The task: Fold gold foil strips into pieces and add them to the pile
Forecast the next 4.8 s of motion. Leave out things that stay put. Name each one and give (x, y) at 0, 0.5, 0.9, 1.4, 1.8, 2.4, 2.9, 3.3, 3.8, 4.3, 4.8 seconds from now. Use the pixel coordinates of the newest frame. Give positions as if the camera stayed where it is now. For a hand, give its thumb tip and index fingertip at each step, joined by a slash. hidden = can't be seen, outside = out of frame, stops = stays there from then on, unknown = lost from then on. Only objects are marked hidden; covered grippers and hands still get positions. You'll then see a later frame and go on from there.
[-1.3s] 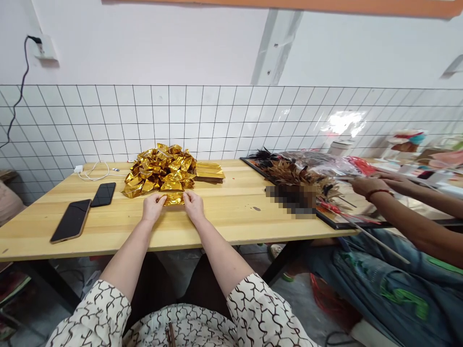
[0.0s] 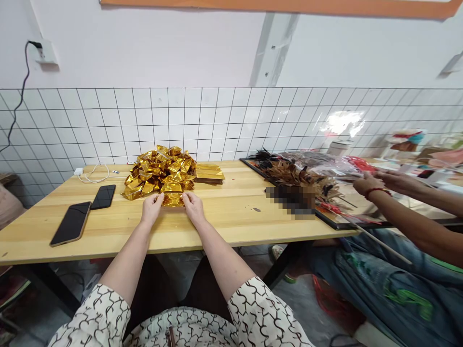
gold foil folded piece: (172, 200) (171, 196) (172, 193) (188, 164) (178, 143) hidden hidden hidden hidden hidden hidden
gold foil sheet with paper backing: (209, 172) (209, 172) (209, 172) (209, 172) (209, 172) (209, 172) (209, 172) (210, 170) (209, 175) (172, 203) (174, 191)
left hand: (164, 192)/(161, 203) (159, 190)/(156, 202) (158, 186)/(158, 195) (171, 195)/(172, 200) (183, 211)/(184, 211) (183, 217)/(185, 218) (180, 217)/(182, 220) (180, 216)/(181, 218) (179, 206)/(178, 212) (169, 194)/(166, 197) (166, 190)/(165, 189)
right hand: (182, 193)/(178, 197) (183, 195)/(179, 194) (183, 196)/(179, 195) (190, 171)/(190, 167) (178, 153)/(179, 147) (205, 177)/(205, 171) (206, 182)/(205, 185) (206, 179)/(207, 182) (207, 187)/(208, 191) (178, 204)/(177, 209) (185, 187)/(188, 189)

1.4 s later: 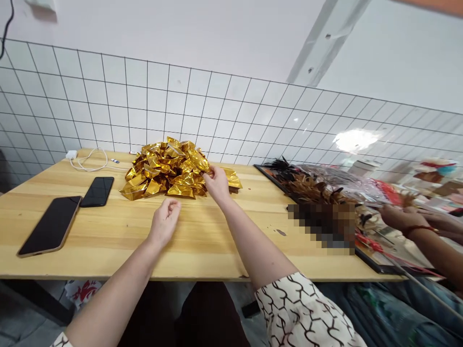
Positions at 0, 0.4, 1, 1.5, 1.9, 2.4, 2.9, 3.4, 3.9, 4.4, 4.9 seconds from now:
gold foil folded piece: (201, 164) (191, 137) hidden hidden hidden hidden hidden hidden hidden hidden hidden
gold foil sheet with paper backing: (231, 177) (231, 177) (231, 177) (231, 177) (225, 174) (227, 182) (185, 218) (189, 201) (190, 209) (190, 220) (183, 218)
left hand: (180, 201)/(178, 206) (191, 221)/(192, 220) (190, 229)/(191, 229) (186, 228)/(187, 231) (185, 226)/(186, 228) (187, 216)/(185, 222) (177, 200)/(172, 202) (173, 194)/(172, 191) (174, 207)/(178, 205) (177, 214)/(181, 205) (198, 238)/(195, 216)
right hand: (203, 173)/(202, 167) (190, 148)/(192, 142) (217, 180)/(216, 174) (216, 186)/(214, 189) (217, 183)/(217, 186) (220, 194)/(220, 199) (187, 214)/(185, 219) (199, 194)/(200, 196) (196, 208)/(199, 211) (194, 215)/(194, 210) (189, 210)/(189, 202)

